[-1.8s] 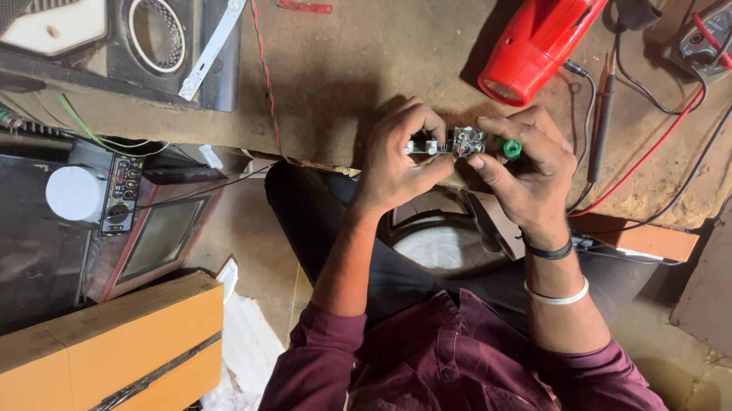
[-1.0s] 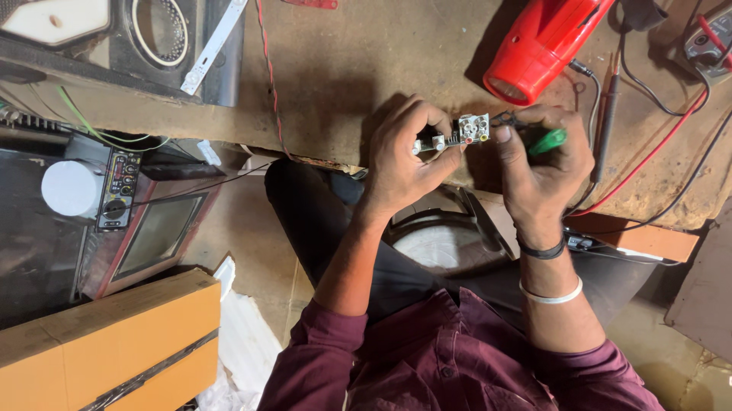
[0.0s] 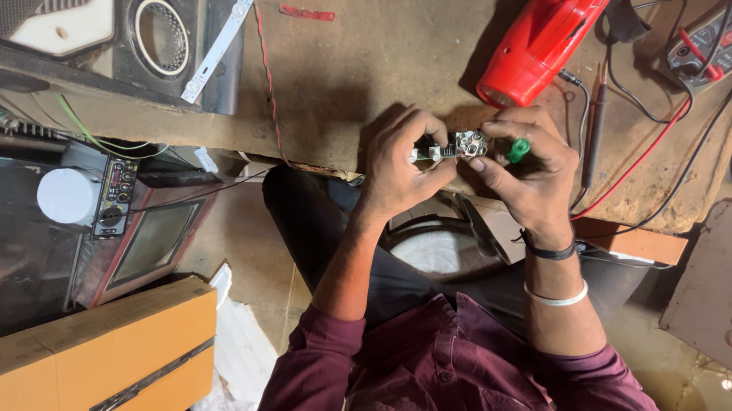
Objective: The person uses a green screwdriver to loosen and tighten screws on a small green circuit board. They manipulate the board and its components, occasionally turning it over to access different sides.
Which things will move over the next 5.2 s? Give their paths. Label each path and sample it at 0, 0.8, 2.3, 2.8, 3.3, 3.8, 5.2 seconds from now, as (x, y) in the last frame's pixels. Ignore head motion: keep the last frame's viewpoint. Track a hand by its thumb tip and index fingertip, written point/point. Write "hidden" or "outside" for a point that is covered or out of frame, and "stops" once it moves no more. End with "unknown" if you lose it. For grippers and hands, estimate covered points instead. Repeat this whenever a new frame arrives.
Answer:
green screwdriver: (517, 150) (492, 148) (539, 152) (545, 143) (547, 137) (538, 148) (508, 164)
black plastic jack cover plate: (472, 143) (469, 148) (495, 145) (500, 130) (502, 135) (485, 139) (468, 155)
left hand: (451, 158)/(438, 142) (451, 161)/(440, 143) (461, 150)/(441, 142) (462, 152)/(442, 143) (463, 152)/(444, 143) (461, 153)/(444, 143) (469, 158)/(443, 142)
right hand: (471, 162)/(488, 128) (471, 166)/(473, 135) (493, 148)/(505, 154) (495, 144)/(508, 133) (503, 135)/(513, 127) (485, 152)/(498, 135) (460, 174)/(476, 141)

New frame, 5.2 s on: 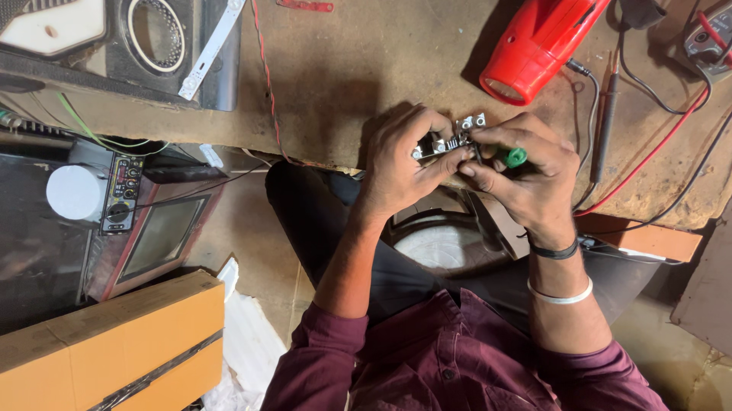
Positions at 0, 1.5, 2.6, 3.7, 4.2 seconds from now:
small circuit board with RCA jacks: (450, 140) (448, 148) (448, 155) (436, 156) (433, 156)
green screwdriver: (514, 158) (507, 167) (524, 165) (492, 165) (487, 157)
black plastic jack cover plate: (471, 148) (463, 161) (473, 153) (467, 155) (464, 150)
left hand: (472, 151)/(445, 135) (467, 167)/(447, 142) (458, 164)/(442, 146) (459, 157)/(437, 151) (452, 152)/(430, 146)
right hand: (464, 167)/(480, 133) (471, 174)/(474, 146) (474, 167)/(490, 140) (475, 176)/(483, 148) (467, 167)/(472, 134)

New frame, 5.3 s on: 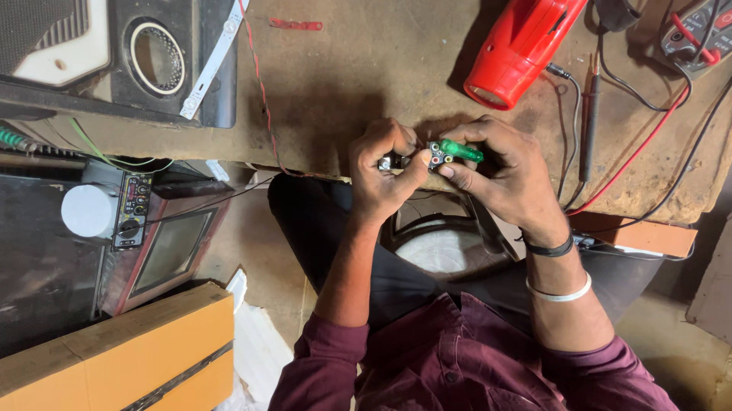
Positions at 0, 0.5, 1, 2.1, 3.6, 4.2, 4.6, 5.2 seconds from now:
small circuit board with RCA jacks: (412, 160) (431, 140) (429, 147) (426, 155) (431, 145) (434, 146) (435, 146) (432, 140)
green screwdriver: (460, 151) (492, 133) (499, 126) (494, 139) (491, 137) (494, 132) (493, 133) (488, 136)
black plastic jack cover plate: (439, 154) (454, 141) (453, 145) (449, 154) (452, 143) (454, 145) (453, 145) (450, 138)
left hand: (428, 152)/(405, 158) (441, 140)/(437, 127) (442, 146)/(444, 135) (441, 154)/(436, 147) (440, 150)/(438, 135) (443, 137)/(435, 138) (443, 135)/(436, 139) (435, 137)/(434, 120)
right hand: (441, 170)/(448, 140) (450, 160)/(464, 127) (475, 135)/(465, 135) (466, 144)/(470, 141) (474, 155)/(470, 129) (470, 136)/(469, 133) (470, 137)/(472, 131) (462, 159)/(463, 118)

